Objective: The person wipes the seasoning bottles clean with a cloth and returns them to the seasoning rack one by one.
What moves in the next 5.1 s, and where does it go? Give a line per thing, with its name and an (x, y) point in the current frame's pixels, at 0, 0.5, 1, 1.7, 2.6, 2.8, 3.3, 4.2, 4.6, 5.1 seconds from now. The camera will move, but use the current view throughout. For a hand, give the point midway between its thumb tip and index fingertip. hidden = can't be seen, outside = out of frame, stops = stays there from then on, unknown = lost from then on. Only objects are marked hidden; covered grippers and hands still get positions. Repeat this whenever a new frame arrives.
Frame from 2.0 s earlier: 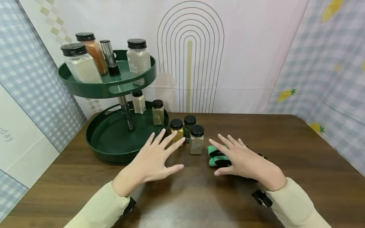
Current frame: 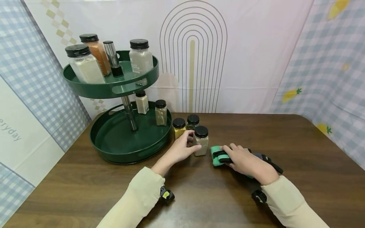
small jar of beige seasoning: (201, 141) (200, 141) (198, 143) (199, 151) (190, 166) (190, 164) (188, 165) (191, 163) (194, 164) (191, 167)
green cloth with black trim: (224, 158) (224, 158) (230, 147) (220, 157) (212, 158) (217, 157) (207, 159) (213, 158) (221, 157) (208, 161)
left hand: (199, 139) (198, 139) (196, 140) (204, 147) (197, 161) (195, 162) (197, 160) (198, 160) (199, 161) (200, 165)

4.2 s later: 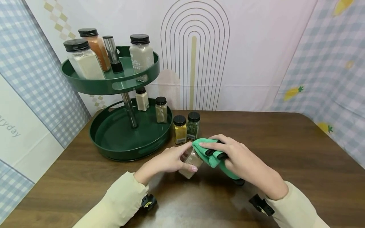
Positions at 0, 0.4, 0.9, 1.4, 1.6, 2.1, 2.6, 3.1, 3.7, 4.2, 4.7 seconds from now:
small jar of beige seasoning: (192, 161) (194, 161) (192, 165) (199, 166) (201, 165) (199, 163) (197, 163) (193, 161) stops
green cloth with black trim: (214, 156) (222, 155) (209, 159) (218, 156) (221, 156) (231, 147) (215, 158) (217, 159) (224, 148) (215, 157) (222, 157)
left hand: (199, 157) (199, 159) (201, 163) (204, 163) (204, 165) (202, 165) (202, 163) (201, 160) stops
right hand: (215, 149) (221, 147) (217, 155) (221, 151) (224, 150) (233, 144) (221, 155) (224, 157) (229, 146) (222, 156) (228, 156)

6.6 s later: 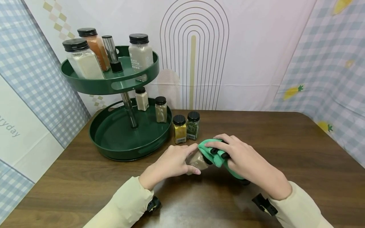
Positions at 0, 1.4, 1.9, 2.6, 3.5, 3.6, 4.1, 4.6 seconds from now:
green cloth with black trim: (219, 156) (224, 156) (215, 158) (215, 160) (224, 149) (220, 151) (215, 160) (222, 161)
right hand: (217, 149) (223, 150) (217, 148) (221, 158) (226, 148) (221, 148) (219, 158) (226, 160)

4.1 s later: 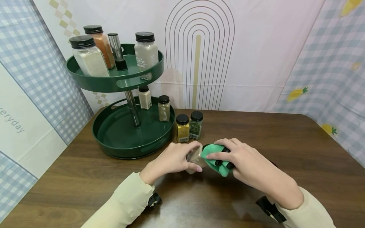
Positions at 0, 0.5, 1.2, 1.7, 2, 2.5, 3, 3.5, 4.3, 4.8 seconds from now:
green cloth with black trim: (218, 160) (226, 162) (212, 158) (217, 160) (220, 160) (225, 160) (227, 156) (219, 162) (224, 163) (221, 155)
right hand: (223, 159) (229, 160) (214, 156) (217, 153) (219, 151) (222, 150) (225, 149) (223, 159) (228, 163) (226, 154)

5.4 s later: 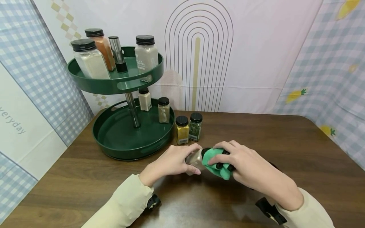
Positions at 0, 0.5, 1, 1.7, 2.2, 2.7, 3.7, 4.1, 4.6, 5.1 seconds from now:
small jar of beige seasoning: (197, 160) (197, 158) (194, 160) (196, 159) (198, 159) (199, 160) (198, 159) (197, 159) (198, 163) (202, 165)
green cloth with black trim: (220, 163) (230, 155) (217, 162) (220, 163) (223, 164) (224, 152) (222, 166) (228, 155) (222, 164) (230, 167)
right hand: (224, 163) (231, 153) (219, 159) (224, 162) (226, 162) (226, 151) (226, 164) (225, 148) (220, 155) (225, 156)

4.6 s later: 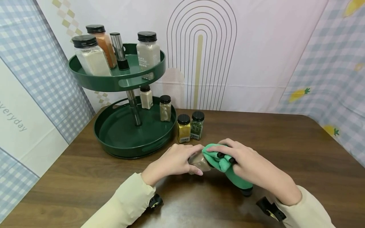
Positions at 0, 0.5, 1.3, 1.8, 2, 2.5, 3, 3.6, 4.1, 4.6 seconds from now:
green cloth with black trim: (224, 163) (232, 166) (218, 162) (222, 163) (224, 163) (228, 164) (222, 162) (227, 164) (225, 156) (219, 161)
right hand: (222, 154) (227, 155) (221, 156) (227, 160) (228, 161) (231, 161) (223, 152) (225, 154) (223, 148) (218, 153)

